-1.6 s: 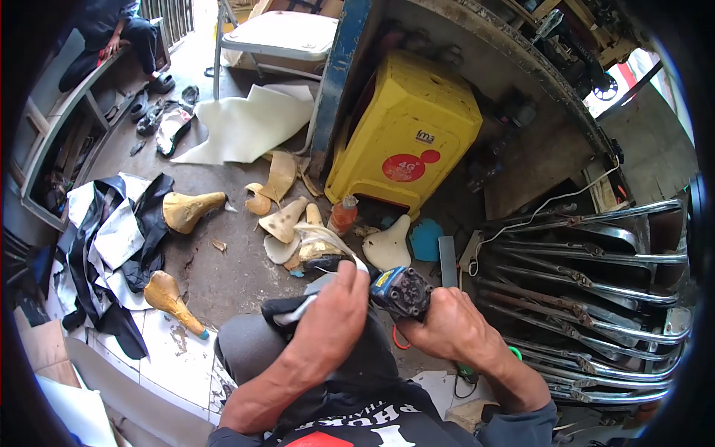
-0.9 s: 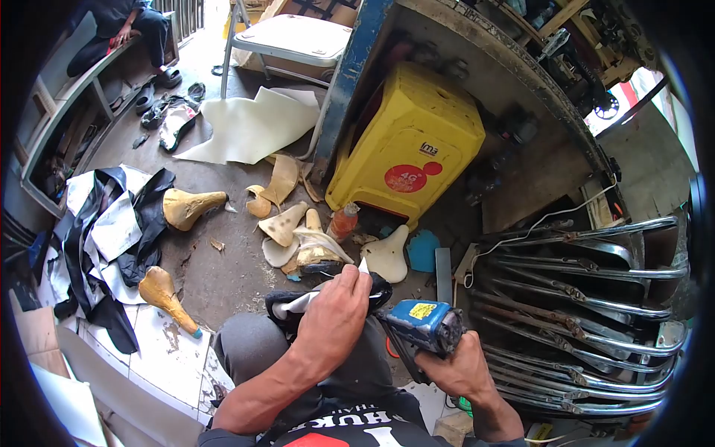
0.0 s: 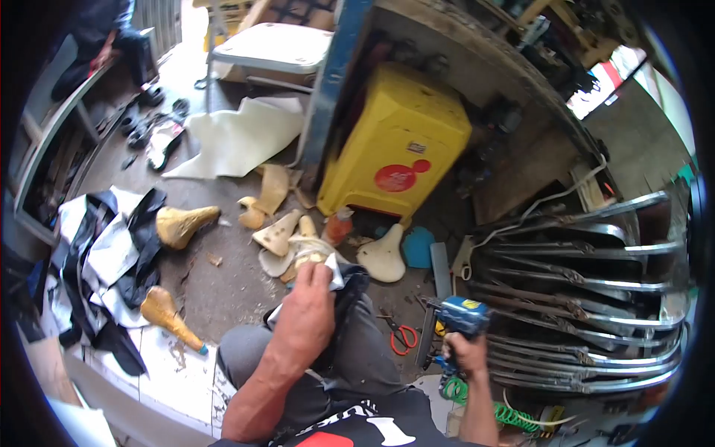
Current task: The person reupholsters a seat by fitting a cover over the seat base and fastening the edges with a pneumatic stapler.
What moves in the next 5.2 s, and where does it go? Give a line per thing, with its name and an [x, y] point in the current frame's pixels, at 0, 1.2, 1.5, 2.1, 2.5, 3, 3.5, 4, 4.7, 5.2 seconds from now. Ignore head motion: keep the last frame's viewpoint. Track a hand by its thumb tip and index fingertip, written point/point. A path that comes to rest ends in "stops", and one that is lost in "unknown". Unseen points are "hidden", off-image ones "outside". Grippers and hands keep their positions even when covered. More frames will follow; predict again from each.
bicycle saddle with black cover: [338, 293] hidden hidden [417, 230] [398, 231] [369, 250] [319, 313] [312, 307] [300, 301] [299, 303]
blue pneumatic stapler: [458, 320] [454, 380] [454, 380] hidden hidden hidden hidden hidden hidden hidden
left hand: [327, 296]/[328, 278] [404, 240]/[389, 230] [395, 233]/[377, 229] [442, 146]/[441, 167] [408, 106]/[379, 94] [352, 241]/[335, 221] [274, 281]/[289, 269] [301, 308]/[285, 302] [283, 319]/[281, 305] [272, 330]/[277, 316]
right hand: [448, 333]/[446, 330] [593, 418]/[590, 423] [590, 422]/[587, 425] [422, 279]/[419, 256] [406, 253]/[403, 226] [396, 274]/[399, 240] [323, 320]/[313, 297] [320, 327]/[311, 303] [303, 316]/[303, 305] [302, 321]/[298, 312]

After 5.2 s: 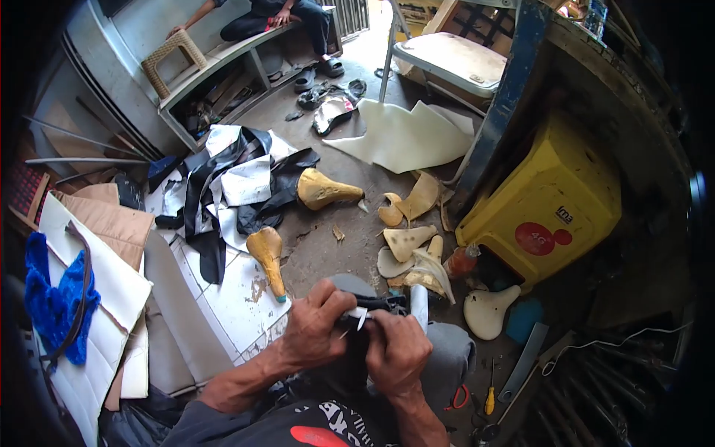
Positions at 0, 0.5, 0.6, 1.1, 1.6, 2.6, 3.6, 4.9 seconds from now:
bicycle saddle with black cover: [378, 310] [387, 311] [383, 313] [386, 333] [387, 335] [451, 319] [439, 312] [440, 311]
blue pneumatic stapler: hidden hidden hidden hidden hidden [435, 429] [515, 301] [527, 307]
left hand: [340, 317]/[351, 309] [363, 304]/[363, 289] [362, 314]/[368, 298] [361, 340]/[376, 321] [357, 351]/[361, 330] [413, 357]/[429, 352] [404, 359]/[417, 350] [453, 380]/[467, 375]
right hand: [371, 326]/[371, 317] [379, 312]/[382, 309] [384, 312]/[386, 308] [382, 314]/[385, 313] [400, 360]/[409, 311] [422, 438]/[445, 438] [448, 378]/[457, 379] [454, 324]/[470, 308]

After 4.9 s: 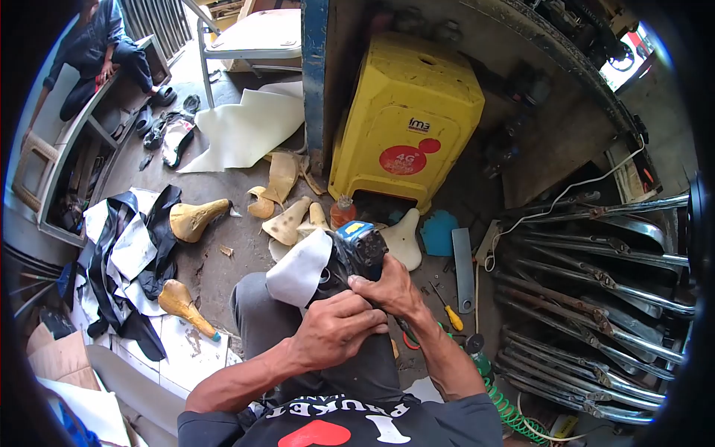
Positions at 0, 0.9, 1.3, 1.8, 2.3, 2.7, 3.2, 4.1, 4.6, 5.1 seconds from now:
bicycle saddle with black cover: [324, 279] [327, 278] [336, 267] [333, 266] [336, 263] [338, 265] [337, 269] [335, 269] [349, 266] [358, 266]
blue pneumatic stapler: [360, 250] [357, 241] [373, 243] [431, 339] [402, 346] [398, 354] [408, 356] [422, 350] [405, 343] [419, 349]
left hand: [379, 333]/[387, 323] [326, 336]/[352, 321] [334, 324]/[349, 315] [342, 328]/[351, 319] [348, 338]/[359, 329] [343, 345]/[353, 337] [341, 346]/[354, 336] [345, 346]/[360, 337] [348, 350]/[352, 344] [354, 352]/[354, 343]
right hand: [351, 281]/[362, 257] [352, 280]/[361, 231] [358, 276]/[369, 248] [423, 365]/[424, 331] [417, 359]/[411, 332] [414, 368]/[404, 337] [422, 368]/[406, 332] [426, 365]/[423, 326] [427, 355]/[408, 322] [434, 365]/[419, 329]

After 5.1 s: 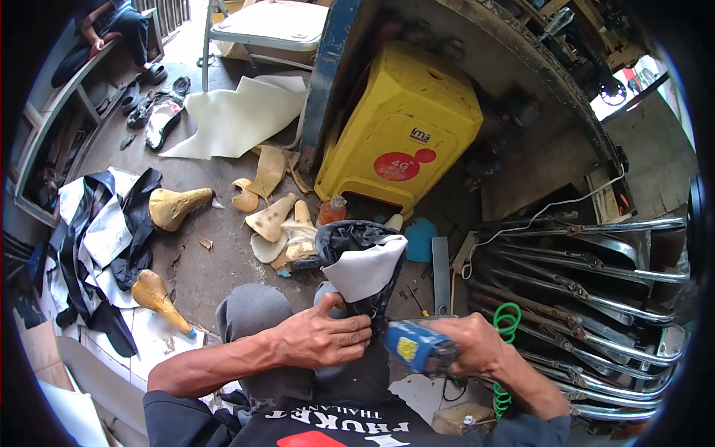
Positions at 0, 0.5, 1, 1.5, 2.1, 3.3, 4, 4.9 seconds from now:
bicycle saddle with black cover: [361, 266] [361, 270] [362, 265] [361, 268] [356, 277] [353, 286] [320, 336] [305, 313]
blue pneumatic stapler: [418, 348] [424, 361] [413, 364] [421, 358] [399, 375] hidden hidden [400, 394]
left hand: [354, 351]/[355, 342] [357, 352]/[358, 344] [362, 353]/[361, 345] [354, 347]/[358, 339] [346, 343]/[364, 340] [349, 318]/[343, 308] [303, 333]/[299, 329] [319, 345]/[308, 336]
right hand: [432, 362]/[419, 328] [431, 378]/[423, 340] [428, 378]/[418, 341] [429, 368]/[429, 341] [398, 371]/[407, 362] [364, 319]/[363, 304] [320, 338]/[331, 330] [322, 322]/[332, 314]

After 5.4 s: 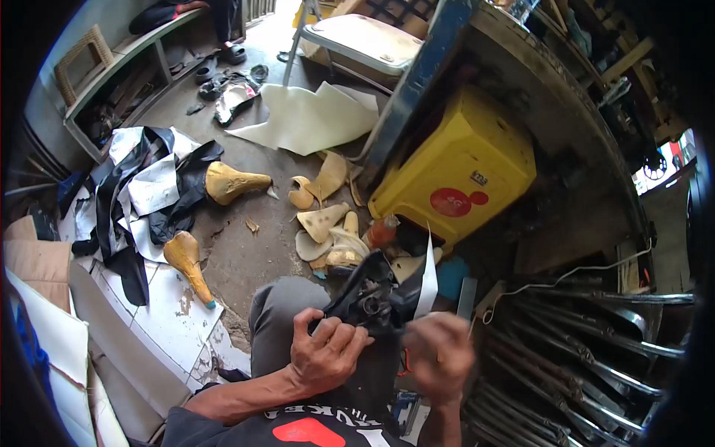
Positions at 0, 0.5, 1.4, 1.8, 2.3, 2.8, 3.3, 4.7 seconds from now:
bicycle saddle with black cover: [374, 299] [376, 288] [376, 283] [379, 287] stops
blue pneumatic stapler: [408, 407] [408, 407] [436, 353] [413, 337] [422, 335] [417, 335] [433, 333] [433, 308]
right hand: [409, 340]/[414, 324] [397, 329]/[398, 314] [421, 370]/[421, 367] [401, 362]/[404, 356] [412, 358]/[415, 348] [402, 360]/[410, 359] [424, 360]/[425, 345] [430, 336]/[444, 343]

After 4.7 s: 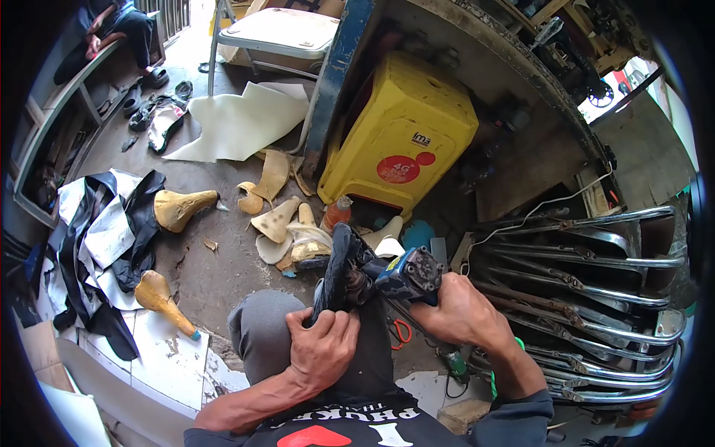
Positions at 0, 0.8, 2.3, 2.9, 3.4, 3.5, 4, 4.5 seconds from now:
blue pneumatic stapler: [407, 277] [402, 303] [411, 325] [399, 333] [389, 324] [403, 323] [396, 336] [373, 335]
left hand: [346, 330]/[349, 317] [346, 326]/[348, 314] [340, 298]/[309, 224] stops
right hand: [412, 305]/[429, 307] [402, 334]/[405, 324] [401, 350]/[400, 332] [388, 353]/[389, 332] [383, 346]/[392, 328] [386, 353]/[391, 339] [383, 360]/[386, 336] [370, 355]/[382, 340]

